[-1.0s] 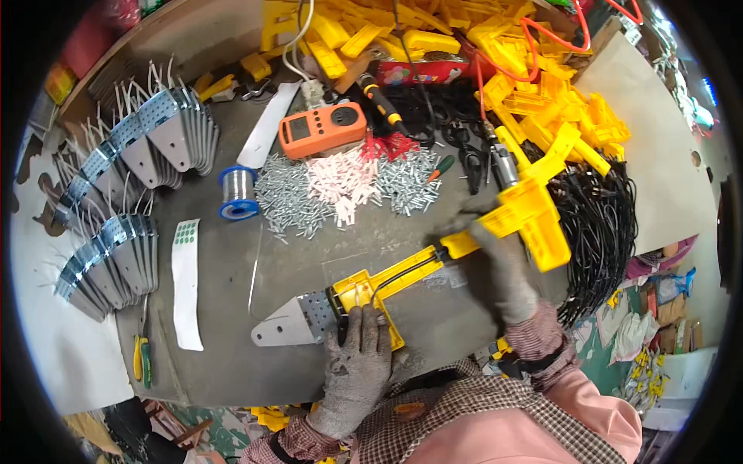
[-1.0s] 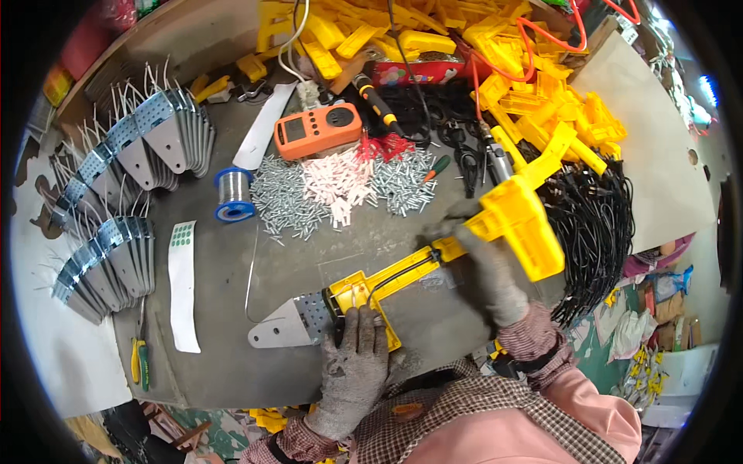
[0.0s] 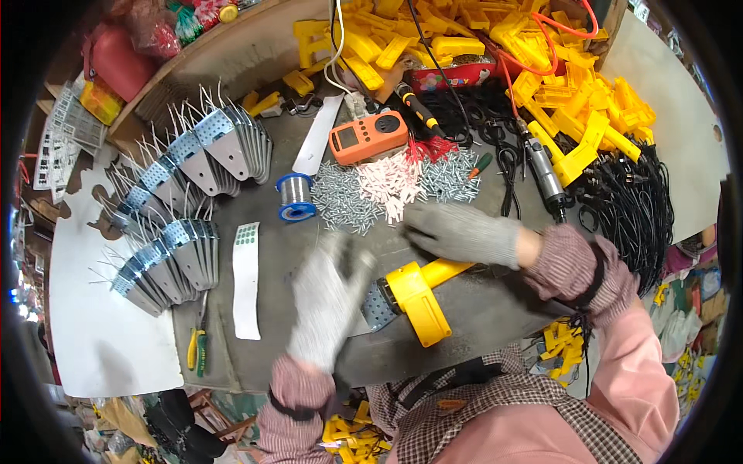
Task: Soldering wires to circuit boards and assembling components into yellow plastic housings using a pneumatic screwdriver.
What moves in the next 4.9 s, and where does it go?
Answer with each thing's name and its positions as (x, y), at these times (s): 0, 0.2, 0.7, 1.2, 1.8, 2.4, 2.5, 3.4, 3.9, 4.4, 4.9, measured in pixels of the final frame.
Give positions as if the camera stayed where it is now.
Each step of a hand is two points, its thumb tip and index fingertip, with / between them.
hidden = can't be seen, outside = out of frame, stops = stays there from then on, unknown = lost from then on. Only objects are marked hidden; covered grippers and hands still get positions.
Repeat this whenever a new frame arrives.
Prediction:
yellow plastic housing cover: (418, 290) (418, 290) (418, 290) (418, 290) (418, 290) (418, 290) (418, 290) (436, 315) (423, 286) (426, 285) (414, 292)
yellow housing base with metal heating plate and cord: (382, 302) (382, 302) (382, 302) (382, 302) (382, 302) (382, 302) (382, 302) (372, 288) (385, 299) (391, 304) (378, 314)
left hand: (373, 265)/(347, 234) (340, 225)/(327, 216) (342, 226)/(332, 206) (376, 285)/(377, 273) (374, 294)/(363, 279) (332, 220)/(328, 208) (343, 229)/(339, 218) (457, 275)/(463, 241) (390, 238)/(397, 223) (391, 282)/(403, 267) (453, 243)/(463, 234)
right hand: (405, 241)/(403, 232) (350, 204)/(344, 199) (352, 186)/(347, 174) (380, 221)/(380, 209) (415, 270)/(410, 258) (376, 198)/(375, 185) (436, 229)/(435, 216) (475, 274)/(470, 258) (470, 270)/(467, 254) (474, 269)/(471, 254) (525, 229)/(535, 206)

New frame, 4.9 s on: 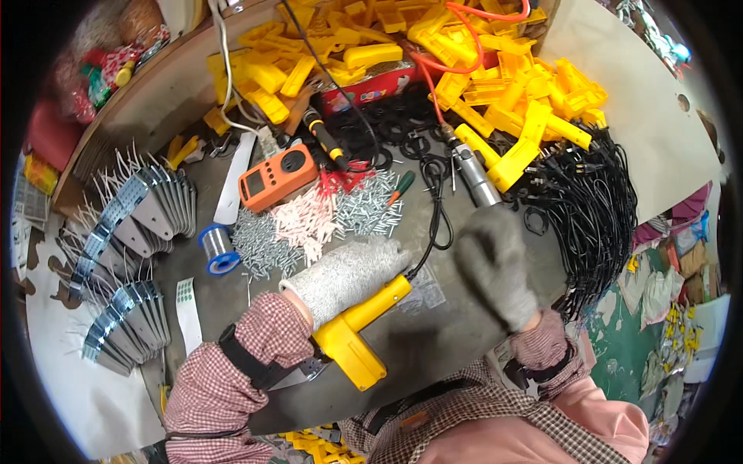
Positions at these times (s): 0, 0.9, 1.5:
yellow plastic housing cover: (346, 336) (374, 360) (378, 366)
yellow housing base with metal heating plate and cord: (311, 363) (302, 338) (308, 341)
silver pneumatic screwdriver: (477, 177) (539, 198) (484, 265)
left hand: (389, 274)/(400, 262) (400, 318)/(399, 280) (408, 307)/(397, 275)
right hand: (469, 251)/(477, 225) (556, 213)/(512, 136) (476, 282)/(424, 217)

